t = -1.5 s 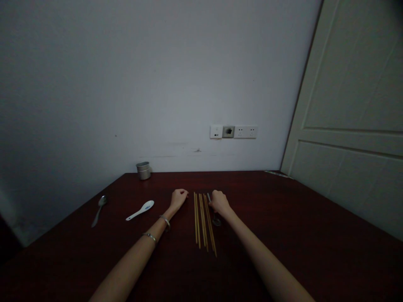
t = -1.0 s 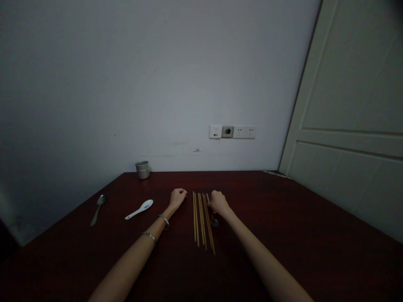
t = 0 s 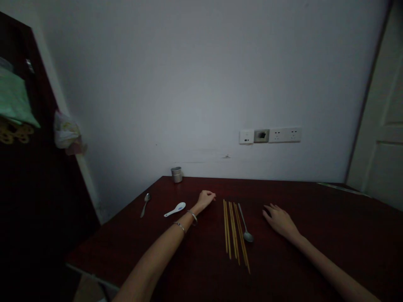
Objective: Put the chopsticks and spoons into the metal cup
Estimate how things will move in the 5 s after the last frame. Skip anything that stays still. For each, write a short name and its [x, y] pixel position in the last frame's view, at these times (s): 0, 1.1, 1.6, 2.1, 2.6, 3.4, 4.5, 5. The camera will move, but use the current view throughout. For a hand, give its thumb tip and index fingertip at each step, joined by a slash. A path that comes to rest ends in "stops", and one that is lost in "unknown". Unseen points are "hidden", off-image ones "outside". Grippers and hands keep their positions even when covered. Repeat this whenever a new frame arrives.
metal spoon with wide handle: [145, 205] [145, 202] [147, 201] [161, 178] [222, 170] [245, 178] [246, 189] [247, 200]
left hand: [214, 194]/[215, 198] [149, 204]/[144, 202] [149, 204]/[143, 202] [161, 179]/[160, 180] [222, 171]/[221, 172] [246, 181]/[244, 181] [242, 190]/[245, 190] [250, 194]/[250, 193]
right hand: [264, 212]/[265, 207] [265, 215]/[266, 208] [265, 214]/[266, 208] [265, 213]/[265, 208] [265, 212]/[265, 207] [244, 197]/[242, 194] [250, 192]/[250, 198] [249, 187]/[251, 191]

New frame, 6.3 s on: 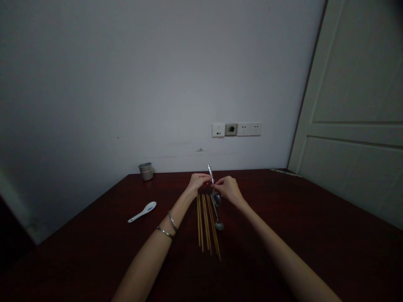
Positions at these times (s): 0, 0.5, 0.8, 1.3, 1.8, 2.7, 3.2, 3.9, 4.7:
metal spoon with wide handle: [213, 185] [218, 192] [222, 200] [222, 207] stops
left hand: [213, 178]/[212, 178] [212, 179]/[212, 183] [204, 180]/[204, 183] [200, 184]/[201, 187] [200, 185]/[200, 188] [198, 186]/[199, 190] [198, 175]/[199, 178] [142, 203]/[140, 202] [135, 217]/[131, 231]
right hand: [213, 186]/[214, 187] [216, 191]/[218, 194] [222, 202]/[223, 201] [221, 209]/[223, 208] [220, 211]/[223, 210] [221, 203]/[226, 207] [242, 191]/[243, 199] [241, 194]/[242, 200] [241, 195]/[242, 201]

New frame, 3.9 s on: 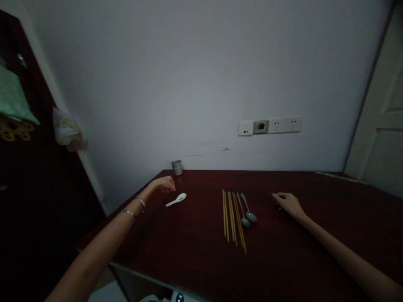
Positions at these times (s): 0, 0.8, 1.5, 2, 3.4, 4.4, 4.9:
white ceramic soup spoon: [177, 200] [177, 200] [184, 187] [216, 172] [246, 189] [253, 198] [254, 202]
left hand: [175, 192]/[174, 191] [171, 202]/[168, 212] [173, 194]/[173, 198] [207, 163]/[206, 168] [247, 172]/[242, 180] [212, 182]/[212, 189] [214, 185]/[213, 192]
right hand: [272, 195]/[273, 202] [271, 195]/[273, 202] [271, 195]/[273, 203] [271, 195]/[273, 202] [252, 184]/[251, 186] [252, 195]/[256, 199] [252, 199]/[256, 202]

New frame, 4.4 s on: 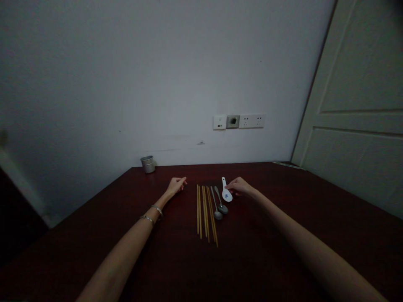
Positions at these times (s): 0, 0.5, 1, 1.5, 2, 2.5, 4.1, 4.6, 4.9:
right hand: [224, 188]/[228, 191] [225, 192]/[228, 194] [224, 193]/[228, 195] [224, 193]/[228, 195] [224, 194]/[227, 195] [224, 193]/[227, 195] [245, 196]/[246, 190] stops

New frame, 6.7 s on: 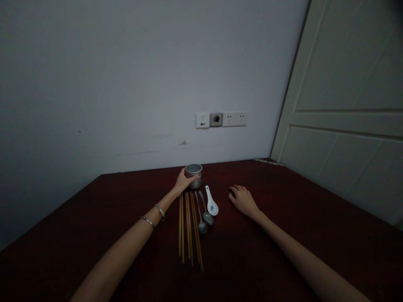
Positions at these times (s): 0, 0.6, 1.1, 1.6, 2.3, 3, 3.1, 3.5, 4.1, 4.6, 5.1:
small bunch of wooden chopsticks: [181, 227] [181, 227] [181, 227] [181, 227] [182, 225] [196, 202] [197, 203] [197, 202] [201, 206] [201, 208] [199, 211]
left hand: [198, 176]/[191, 169] [195, 176]/[187, 168] [180, 194]/[176, 198] [183, 202]/[177, 205] [185, 202]/[181, 203] [198, 175]/[194, 178] [199, 175]/[196, 178] [200, 177]/[198, 179] [204, 177]/[199, 180] [202, 181]/[199, 185] [200, 184]/[198, 188]
right hand: [230, 193]/[230, 188] [230, 193]/[229, 188] [230, 195]/[230, 189] [230, 195]/[230, 189] [230, 195]/[230, 189] [202, 188]/[198, 188] [198, 191]/[195, 190] [196, 197]/[193, 193] [199, 198]/[194, 197] [199, 201]/[193, 201] [197, 204]/[196, 212]

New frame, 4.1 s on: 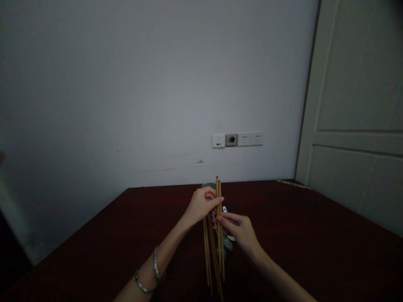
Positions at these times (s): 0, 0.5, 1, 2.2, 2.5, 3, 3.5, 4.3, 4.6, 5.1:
small bunch of wooden chopsticks: [220, 227] [221, 229] [219, 231] [220, 232] [220, 232] [220, 232] [221, 233] [218, 235] [216, 234] [210, 229]
left hand: [223, 198]/[218, 200] [221, 202]/[219, 205] [220, 205]/[217, 208] [221, 208]/[218, 211] [221, 209]/[218, 212] [221, 210]/[218, 213] [222, 210]/[219, 212] [219, 197]/[219, 187] [217, 195]/[216, 186] [210, 190]/[209, 181]
right hand: [219, 218]/[214, 217] [219, 221]/[213, 221] [218, 225]/[216, 233] [218, 225]/[217, 234] [219, 225]/[218, 234] [219, 225]/[216, 229] [219, 225]/[217, 230] [217, 229]/[218, 236] [214, 227]/[214, 231] [207, 213]/[206, 214]

